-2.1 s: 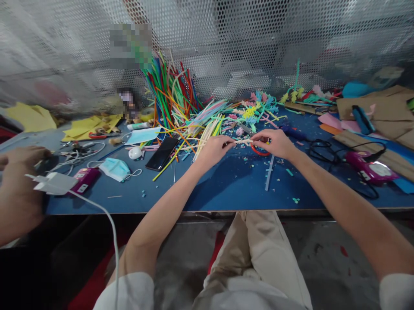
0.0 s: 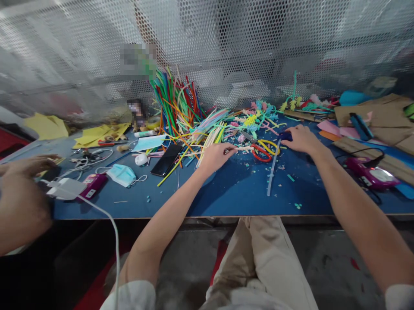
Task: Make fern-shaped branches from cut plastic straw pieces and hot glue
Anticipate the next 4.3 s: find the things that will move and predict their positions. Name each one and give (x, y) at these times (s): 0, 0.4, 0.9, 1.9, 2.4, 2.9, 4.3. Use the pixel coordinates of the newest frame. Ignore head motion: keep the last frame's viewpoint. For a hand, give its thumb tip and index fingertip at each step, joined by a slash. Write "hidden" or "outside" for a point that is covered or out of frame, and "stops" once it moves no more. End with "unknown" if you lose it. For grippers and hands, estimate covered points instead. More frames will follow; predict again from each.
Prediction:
pale peach straw fern branch: (245, 148) (245, 148) (250, 164) (248, 176) stops
dark blue hot glue gun: (288, 135) (289, 136) (291, 133) (297, 124) (284, 131) (289, 129) (295, 139)
left hand: (236, 151)/(235, 151) (236, 150)/(234, 151) (243, 167)/(239, 171) (240, 180)/(237, 179) (232, 152)/(232, 148) (231, 147)/(229, 148) (192, 123)/(174, 114)

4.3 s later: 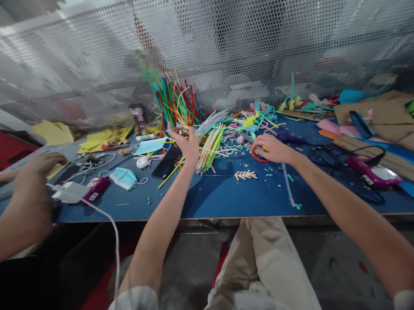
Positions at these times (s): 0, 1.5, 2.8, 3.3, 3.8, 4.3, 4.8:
scissors with red and yellow handles: (259, 152) (256, 149) (268, 134) (250, 151) stops
left hand: (191, 125)/(172, 117) (233, 147)/(233, 148) (222, 135)/(223, 136) (227, 138)/(229, 141) (230, 138)/(231, 147) (227, 140)/(224, 133) (231, 140)/(233, 141)
right hand: (255, 149)/(253, 153) (254, 148)/(253, 148) (256, 138)/(266, 137) (241, 158)/(253, 151) (241, 159)/(255, 155) stops

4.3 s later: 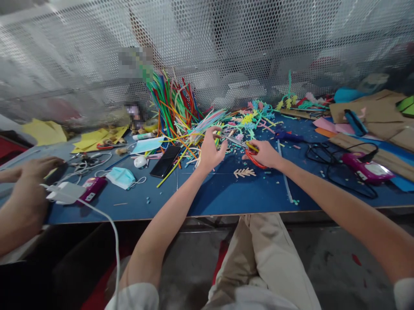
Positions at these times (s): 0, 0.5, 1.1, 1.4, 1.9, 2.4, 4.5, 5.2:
dark blue hot glue gun: (289, 137) (289, 137) (289, 137) (289, 137) (289, 137) (289, 137) hidden (270, 134)
small cut piece of peach straw: (223, 133) (230, 139) (231, 141) (231, 140) (231, 141) (230, 141) (229, 136) (235, 141)
left hand: (226, 139)/(223, 131) (230, 139)/(231, 139) (231, 138)/(232, 139) (230, 138)/(232, 139) (230, 140)/(231, 140) (229, 139)/(229, 142) (232, 138)/(229, 140) (233, 142)/(233, 143)

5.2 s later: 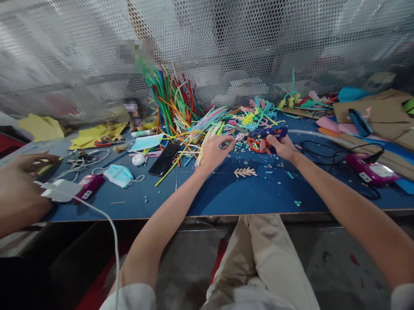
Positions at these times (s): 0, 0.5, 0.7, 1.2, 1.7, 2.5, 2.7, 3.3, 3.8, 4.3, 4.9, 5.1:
pale peach straw fern branch: (245, 172) (245, 172) (245, 172) (245, 172) (245, 172) (245, 172) (245, 172) (245, 172) (245, 172) (246, 172) (241, 136) (242, 135)
dark blue hot glue gun: (273, 133) (271, 133) (271, 133) (269, 131) (284, 132) (290, 134) stops
small cut piece of peach straw: (236, 139) (238, 140) (238, 140) (238, 140) (238, 140) (242, 142) (243, 142) (244, 145) (252, 139) (256, 140) (248, 139) (245, 142)
left hand: (234, 141)/(234, 141) (236, 142)/(235, 143) (236, 142)/(235, 143) (236, 142)/(236, 143) (236, 141)/(236, 141) (240, 144)/(239, 143) (241, 144)/(240, 145) (242, 146)/(241, 146) (239, 150)/(237, 152) (241, 176)/(237, 172) (236, 143)/(232, 145) (236, 142)/(234, 141)
right hand: (266, 136)/(264, 149) (263, 137)/(267, 151) (263, 137)/(268, 151) (260, 134)/(267, 147) (283, 135)/(282, 125) (244, 146)/(242, 143) (243, 148)/(242, 145) (243, 147)/(245, 146) (251, 140)/(254, 140) (257, 141)/(256, 141) (251, 141)/(252, 142) (244, 145)/(252, 143)

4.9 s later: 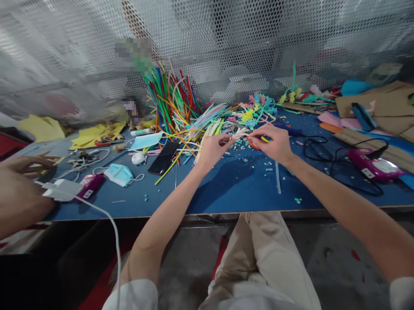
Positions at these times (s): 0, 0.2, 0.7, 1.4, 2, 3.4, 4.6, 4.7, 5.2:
right hand: (250, 137)/(252, 139) (244, 142)/(252, 140) (244, 141)/(260, 134) (245, 142)/(259, 136) (246, 142)/(258, 137) (244, 145)/(254, 136) (252, 139)/(252, 142) stops

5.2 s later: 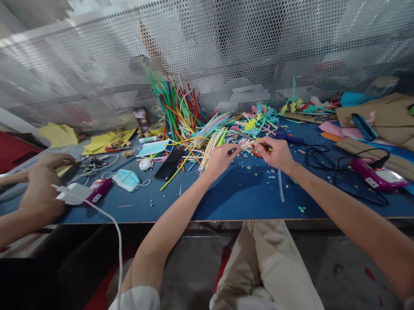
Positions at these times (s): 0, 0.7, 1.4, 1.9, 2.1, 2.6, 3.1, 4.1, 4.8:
left hand: (241, 150)/(241, 149) (240, 150)/(240, 150) (242, 150)/(241, 149) (236, 145)/(237, 145) (235, 146)/(236, 146) (235, 146)/(236, 145) (236, 147)/(237, 148) (234, 146)/(235, 148) (236, 147)/(232, 154)
right hand: (255, 146)/(255, 148) (259, 140)/(255, 140) (256, 142)/(254, 145) stops

